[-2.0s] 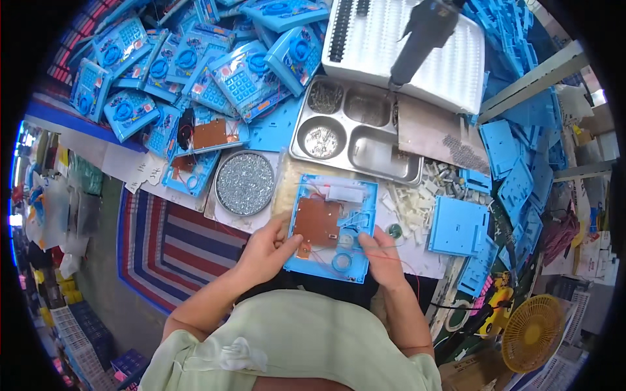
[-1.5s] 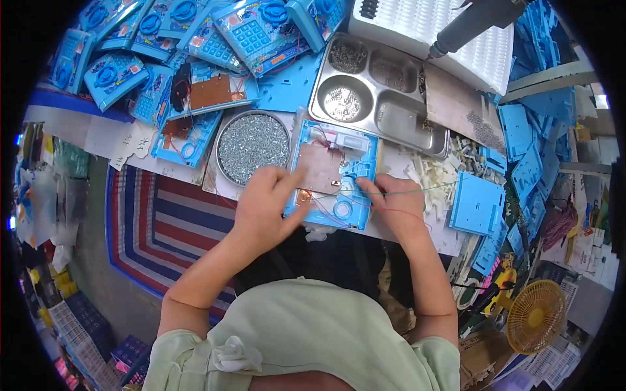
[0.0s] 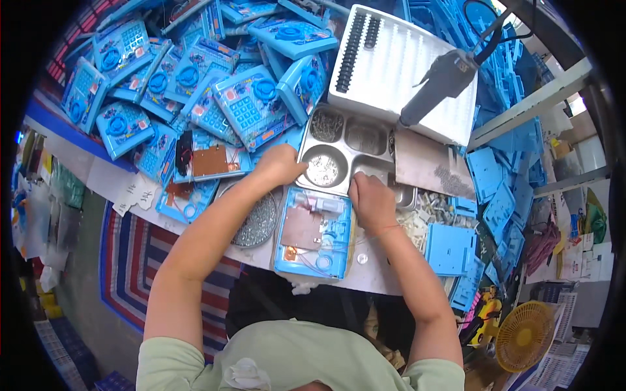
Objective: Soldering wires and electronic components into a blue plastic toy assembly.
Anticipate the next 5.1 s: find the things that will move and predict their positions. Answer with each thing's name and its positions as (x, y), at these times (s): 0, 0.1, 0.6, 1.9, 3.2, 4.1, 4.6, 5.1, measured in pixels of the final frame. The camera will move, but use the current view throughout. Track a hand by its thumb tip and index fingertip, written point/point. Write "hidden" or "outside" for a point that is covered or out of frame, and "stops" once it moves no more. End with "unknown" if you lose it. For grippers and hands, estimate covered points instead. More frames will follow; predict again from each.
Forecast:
blue toy casing with circuit board and wires: (314, 233) (314, 233) (314, 233) (330, 235) stops
small round black speaker: hidden hidden hidden hidden hidden (441, 150) (337, 264) (338, 264)
left hand: (306, 164)/(289, 166) (304, 155)/(288, 158) (297, 231)/(295, 213) (315, 285)/(320, 272) (291, 278)/(294, 270) (290, 280)/(293, 271) (292, 276)/(294, 269) (320, 212)/(321, 205)
right hand: (352, 180)/(358, 181) (350, 174)/(354, 175) (367, 199)/(368, 186) (363, 272)/(362, 259) (413, 190)/(414, 183) (444, 152)/(443, 144) (340, 270)/(344, 263) (380, 218)/(383, 213)

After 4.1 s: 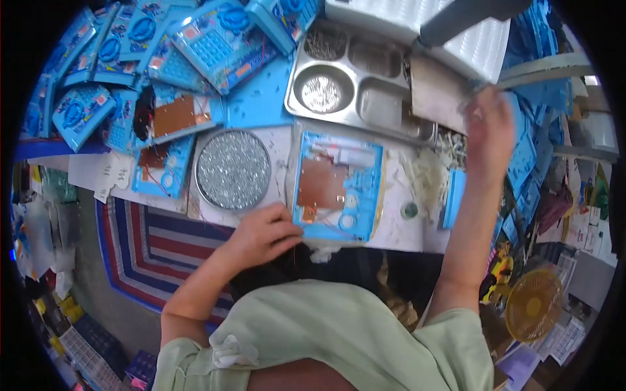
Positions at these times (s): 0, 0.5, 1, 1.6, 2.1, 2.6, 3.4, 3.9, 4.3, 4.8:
small round black speaker: (475, 90) (349, 221) stops
white plastic bracket: hidden hidden hidden (420, 210) (358, 239) (409, 236) (367, 205) stops
left hand: (294, 240)/(297, 231) (296, 236)/(298, 229) (325, 160)/(327, 150) (376, 140)/(383, 131) (332, 235)/(347, 233) (367, 182)/(353, 175) (335, 194)/(337, 190) (339, 195)/(339, 189) (332, 201)/(340, 187) (343, 209)/(356, 202)
right hand: (478, 93)/(476, 83) (352, 226)/(357, 219) (397, 162)/(400, 156) (417, 221)/(425, 205) (374, 250)/(372, 236) (412, 249)/(409, 223) (383, 216)/(381, 203) (372, 211)/(371, 197) (408, 208)/(408, 192) (451, 151)/(457, 143)

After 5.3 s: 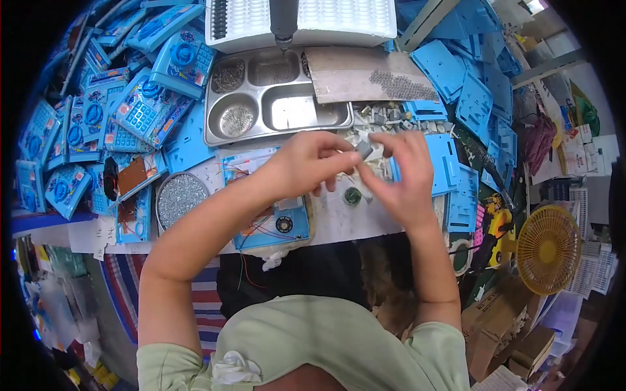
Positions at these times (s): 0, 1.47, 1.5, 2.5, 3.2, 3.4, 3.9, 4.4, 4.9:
small metal motor: (364, 150) (399, 204) (403, 202) (322, 222) (300, 228) (297, 235) (292, 240) (328, 208) (303, 194)
left hand: (350, 163)/(348, 159) (366, 78)/(362, 73) (367, 75)/(363, 69) (295, 242)/(294, 231) (287, 240)/(282, 229) (283, 242)/(277, 233) (280, 246)/(276, 236) (280, 197)/(277, 184) (274, 222)/(278, 209)
right hand: (363, 164)/(374, 139) (396, 223)/(386, 185) (395, 217)/(390, 181) (329, 235)/(319, 205) (300, 241)/(293, 209) (299, 245)/(291, 227) (302, 243)/(290, 234) (328, 213)/(325, 199) (304, 199)/(303, 182)

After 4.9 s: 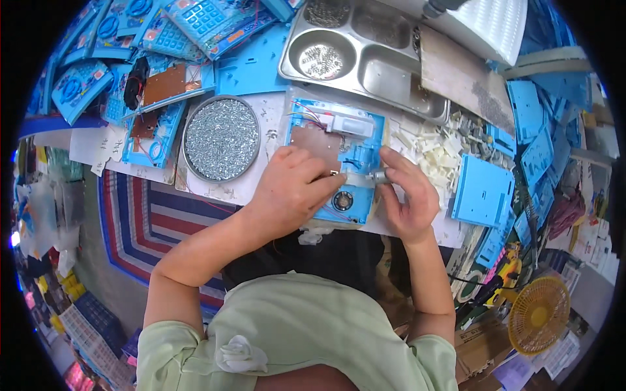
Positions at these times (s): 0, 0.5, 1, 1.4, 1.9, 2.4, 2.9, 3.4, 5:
small metal motor: (379, 176) (367, 153) (365, 155) hidden hidden hidden hidden hidden (365, 154)
left hand: (329, 192)/(342, 180) (316, 182)/(323, 165) (334, 130)/(326, 121) (319, 132)/(313, 128) (307, 136)/(302, 131) (303, 129)/(295, 128) (301, 136)/(296, 135) (309, 143)/(304, 138) (323, 160)/(328, 144)
right hand: (374, 179)/(388, 165) (373, 165)/(378, 148) (379, 158)/(380, 142) (338, 132)/(334, 116) (339, 137)/(335, 125) (330, 136)/(332, 124) (335, 139)/(331, 126) (330, 135)/(327, 128) (369, 148)/(372, 144)

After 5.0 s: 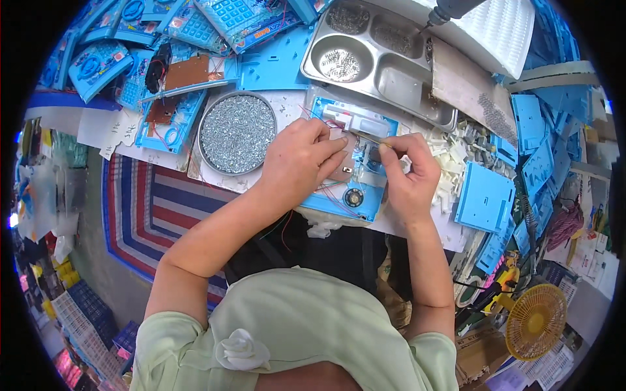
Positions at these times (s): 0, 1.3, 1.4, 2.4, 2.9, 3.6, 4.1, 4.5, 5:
black soldering iron: hidden (529, 237) (529, 237) (428, 230) (424, 222) (423, 223) (421, 222) (425, 226) (427, 225)
left hand: (337, 157)/(343, 142) (353, 157)/(362, 152) (354, 159)/(363, 153) (360, 165)/(367, 156) (360, 165)/(368, 157) (360, 165)/(369, 157) (360, 165)/(368, 157) (361, 164)/(367, 157) (355, 160)/(370, 153)
right hand: (382, 149)/(385, 145) (510, 263)/(513, 260) (514, 259)/(518, 255) (413, 228)/(429, 214) (410, 222)/(425, 209) (408, 222)/(424, 211) (407, 222)/(423, 210) (411, 225)/(427, 213) (413, 224)/(429, 213)

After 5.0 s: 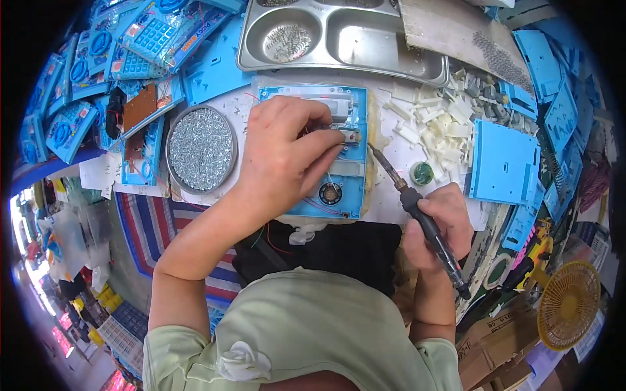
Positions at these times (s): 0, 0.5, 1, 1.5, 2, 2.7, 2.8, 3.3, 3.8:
black soldering iron: (422, 218) (425, 207) (424, 203) (418, 203) (411, 202) (411, 204) (415, 207) (418, 208) (434, 200)
left hand: (325, 149)/(336, 137) (329, 137)/(339, 123) (331, 139)/(343, 129) (331, 140)/(346, 129) (331, 142)/(346, 131) (332, 141)/(346, 132) (332, 141)/(347, 132) (333, 142)/(348, 132) (260, 137)/(264, 118)
right hand: (408, 216)/(425, 200) (412, 205)/(429, 189) (410, 201)/(427, 185) unknown

